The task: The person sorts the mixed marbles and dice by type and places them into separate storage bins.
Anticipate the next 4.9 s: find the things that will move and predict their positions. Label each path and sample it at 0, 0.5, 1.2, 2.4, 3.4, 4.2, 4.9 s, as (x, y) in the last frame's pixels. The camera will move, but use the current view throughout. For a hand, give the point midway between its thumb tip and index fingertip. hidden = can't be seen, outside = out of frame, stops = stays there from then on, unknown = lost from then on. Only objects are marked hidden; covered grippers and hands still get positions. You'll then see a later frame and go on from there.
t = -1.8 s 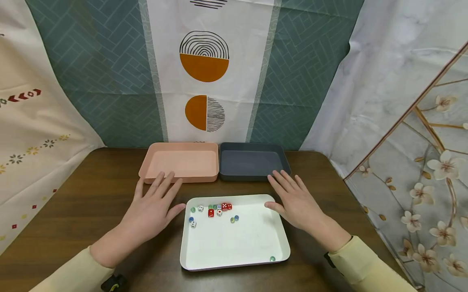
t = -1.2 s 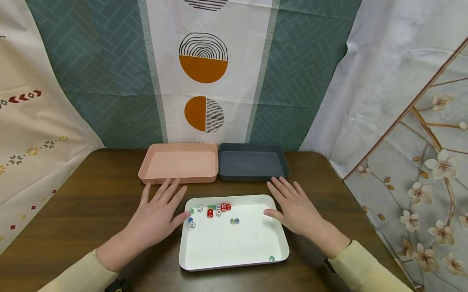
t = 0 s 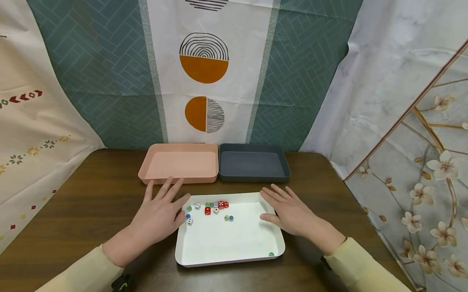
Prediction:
white tray: (230, 230) (225, 225) (222, 220) (219, 212) stops
left hand: (184, 205) (181, 201) (179, 197) (178, 188) (178, 188) (183, 184) (185, 186)

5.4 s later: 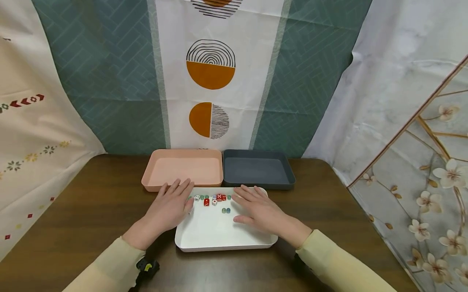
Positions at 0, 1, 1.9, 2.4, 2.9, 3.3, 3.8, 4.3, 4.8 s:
blue marble: (228, 210) (228, 210) (229, 212) (229, 212) (229, 209) (233, 201) (239, 189) (247, 175) (251, 169)
right hand: (231, 208) (226, 214) (228, 215) (228, 214) (229, 211) (232, 203) (239, 190) (246, 177) (250, 170)

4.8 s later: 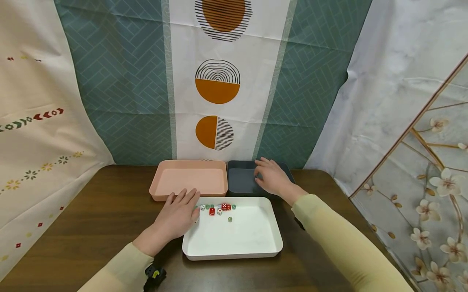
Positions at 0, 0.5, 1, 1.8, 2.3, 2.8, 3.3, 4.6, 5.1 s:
right hand: (253, 179) (252, 177) (251, 175) (250, 174) (248, 174) (251, 174) (247, 180) (236, 203) (234, 208)

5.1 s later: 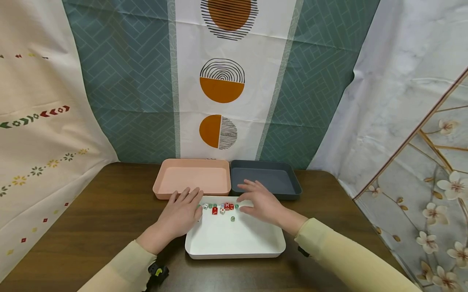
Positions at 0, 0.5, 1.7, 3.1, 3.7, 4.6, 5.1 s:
green marble: (236, 206) (236, 206) (239, 208) (246, 197) (254, 184) (263, 177) (264, 177)
right hand: (237, 207) (235, 210) (238, 212) (244, 200) (252, 187) (261, 178) (263, 179)

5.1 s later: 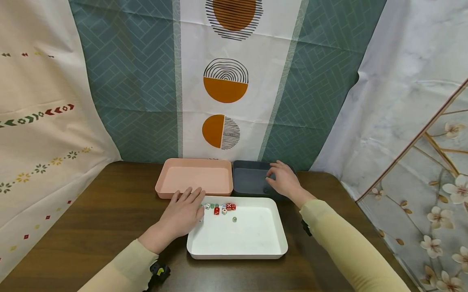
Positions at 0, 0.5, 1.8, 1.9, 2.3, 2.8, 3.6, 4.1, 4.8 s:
green marble: (267, 178) (266, 180) hidden hidden hidden hidden hidden hidden (267, 190)
right hand: (265, 179) (265, 181) (266, 181) (266, 181) (265, 181) (258, 183) (246, 194) (238, 207) (234, 217)

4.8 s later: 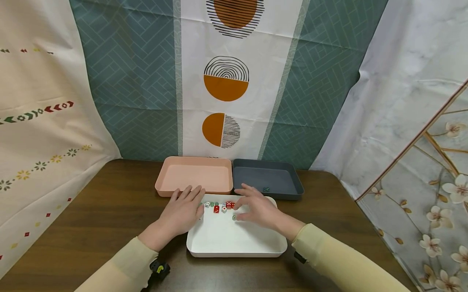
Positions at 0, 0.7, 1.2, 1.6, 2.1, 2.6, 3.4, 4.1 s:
yellow-green marble: (234, 217) (234, 217) (234, 217) (234, 217) (234, 215) (235, 215) (240, 205) (248, 195)
right hand: (234, 216) (232, 218) (230, 218) (230, 218) (233, 218) (233, 218) (238, 208) (246, 198)

